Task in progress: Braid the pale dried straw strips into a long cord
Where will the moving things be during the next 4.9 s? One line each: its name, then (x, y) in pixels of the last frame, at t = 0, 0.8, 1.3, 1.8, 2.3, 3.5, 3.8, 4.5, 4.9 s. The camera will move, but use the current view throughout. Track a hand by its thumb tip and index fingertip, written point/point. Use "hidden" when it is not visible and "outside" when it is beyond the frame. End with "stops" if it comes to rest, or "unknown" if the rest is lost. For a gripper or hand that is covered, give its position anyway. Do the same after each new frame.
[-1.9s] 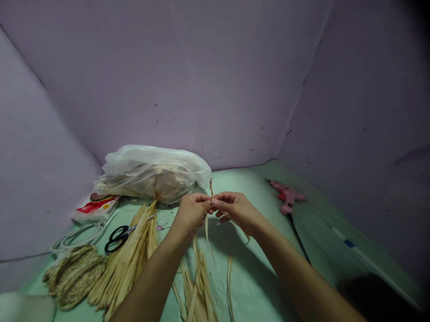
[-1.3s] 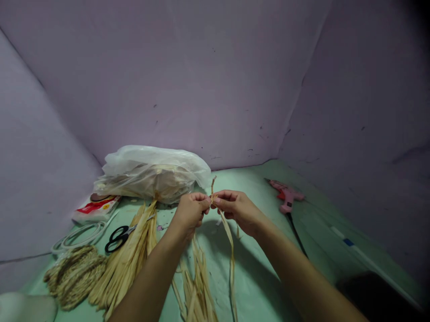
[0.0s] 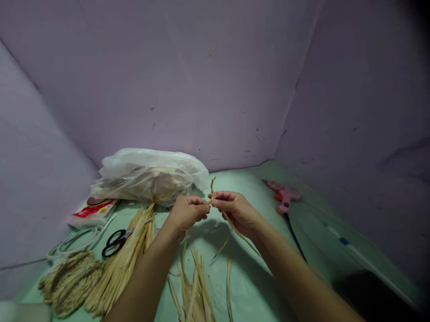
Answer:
left hand: (212, 206)/(209, 210) (208, 209)/(207, 211) (207, 210)/(205, 212) (215, 202)/(216, 209) (211, 204)/(210, 205) (208, 198)/(206, 200) unknown
right hand: (212, 202)/(212, 199) (212, 201)/(212, 198) (212, 200)/(212, 197) (207, 203)/(210, 200) (206, 204)/(209, 200) (207, 205)/(210, 205) (203, 213)/(209, 209) (210, 206)/(213, 212) (209, 202)/(214, 209)

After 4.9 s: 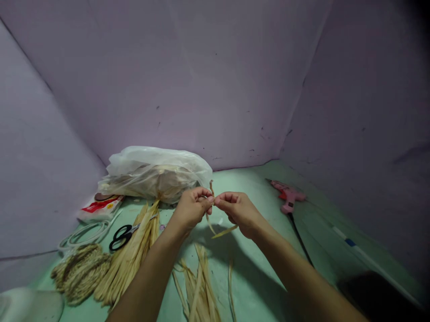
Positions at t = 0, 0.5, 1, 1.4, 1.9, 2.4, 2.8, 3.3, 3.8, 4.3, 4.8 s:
partly braided straw strips: (214, 200) (217, 198) (220, 198) (210, 204) (208, 209) (205, 206) (205, 210) (226, 215) (232, 227) (225, 218) (220, 209)
left hand: (218, 198)/(214, 199) (216, 205)/(217, 210) (214, 201)/(216, 204) (210, 208)/(208, 216) (207, 211)/(209, 217) (201, 204)/(204, 206) (203, 207)/(207, 208) (222, 225)/(226, 227) unknown
right hand: (213, 200)/(218, 206) (218, 197)/(218, 201) (219, 197)/(224, 204) (212, 206)/(214, 213) (208, 208)/(212, 215) (209, 216)/(204, 216) (204, 232)/(205, 236) (222, 204)/(226, 208) (218, 203)/(216, 206) (224, 204)/(221, 206) (222, 197)/(220, 199)

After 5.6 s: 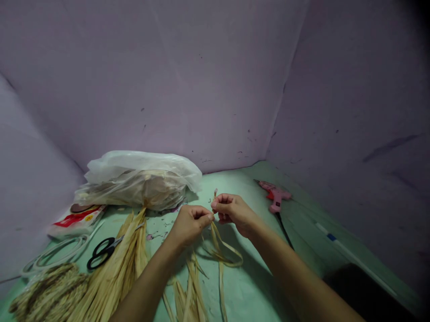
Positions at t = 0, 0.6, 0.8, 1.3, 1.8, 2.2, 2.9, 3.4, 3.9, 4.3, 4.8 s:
partly braided straw strips: (214, 217) (209, 210) (207, 209) (208, 207) (207, 207) (208, 209) (208, 211) (206, 212) (204, 214) (197, 214) (214, 220)
left hand: (213, 217)/(212, 225) (211, 207)/(210, 214) (210, 206)/(207, 211) (212, 207)/(211, 215) (209, 207)/(206, 219) (203, 209)/(202, 204) (199, 202)/(197, 200) (210, 214)/(210, 219) (203, 214)/(203, 218) (197, 212)/(198, 213) (212, 220)/(212, 224)
right hand: (211, 205)/(216, 208) (213, 198)/(211, 200) (208, 211)/(207, 205) (209, 214)/(207, 205) (206, 213)/(207, 218) (207, 209)/(207, 209) (207, 214)/(204, 211) (206, 217)/(205, 203) (207, 214)/(208, 217) (198, 229)/(193, 227) (215, 196)/(215, 204)

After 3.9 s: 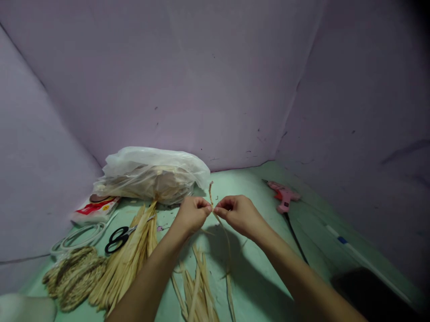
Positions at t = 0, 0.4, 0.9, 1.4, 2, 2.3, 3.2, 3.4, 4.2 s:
partly braided straw strips: (213, 209) (206, 209) (223, 215) (228, 214) (226, 211) (240, 214) (220, 202) stops
left hand: (212, 209)/(211, 213) (206, 207)/(207, 207) (221, 215)/(221, 218) (228, 215)/(227, 224) (214, 204)/(215, 211) (215, 197)/(224, 194) (217, 203)/(217, 205) (219, 204)/(219, 205) (219, 206)/(216, 206)
right hand: (215, 209)/(216, 212) (207, 222)/(202, 221) (224, 193)/(224, 200) (223, 194)/(221, 199) (223, 202)/(223, 204) (224, 197)/(224, 200) (223, 201)/(219, 202) stops

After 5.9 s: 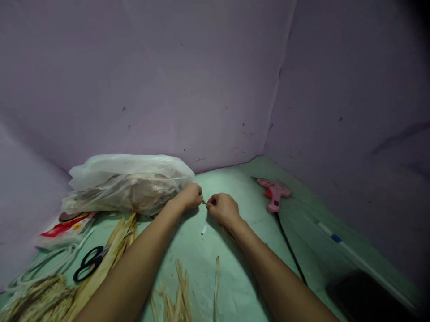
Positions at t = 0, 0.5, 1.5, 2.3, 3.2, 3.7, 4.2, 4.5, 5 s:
partly braided straw strips: (205, 203) (223, 230) (207, 204) (207, 205) (204, 205) (203, 205) (203, 204) (203, 207) (223, 233)
white cord loop: (43, 267) (43, 267) (43, 267) (43, 267) (43, 267) (32, 273) (22, 279) (103, 232) (188, 227)
right hand: (211, 205)/(209, 206) (212, 205)/(211, 205) (211, 205)/(209, 206) (211, 205)/(209, 206) (207, 204)/(203, 203) (205, 204)/(204, 205) (204, 204)/(204, 204) (204, 201)/(205, 205) (202, 194)/(207, 206)

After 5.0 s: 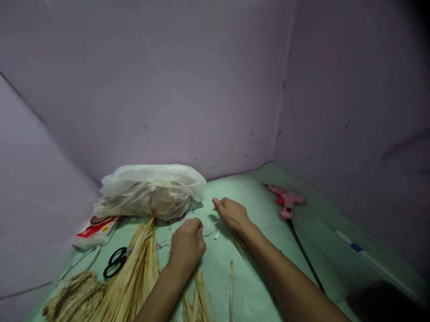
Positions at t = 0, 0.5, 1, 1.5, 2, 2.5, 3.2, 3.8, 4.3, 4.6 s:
partly braided straw strips: (235, 238) (228, 237) (218, 234) (207, 231) (206, 236) (205, 243) (210, 231) (214, 221) stops
white cord loop: (202, 231) (199, 224) (198, 229) (190, 230) (188, 225) (186, 228) (188, 211) (166, 209) (127, 239) (107, 254)
left hand: (199, 229)/(202, 230) (202, 218)/(204, 220) (201, 218)/(203, 220) (200, 222)/(202, 222) (202, 221)/(203, 221) (199, 223)/(201, 222) (190, 218)/(190, 220) (165, 204)/(171, 200) (125, 222)/(120, 229) (203, 211)/(202, 213)
right hand: (214, 199)/(218, 211) (212, 218)/(216, 209) (217, 205)/(218, 202) (206, 219)/(206, 220) (209, 221)/(206, 223) (206, 221)/(204, 224) (195, 217)/(196, 220) (212, 187)/(206, 191) (219, 197)/(225, 203) (216, 208)/(222, 206)

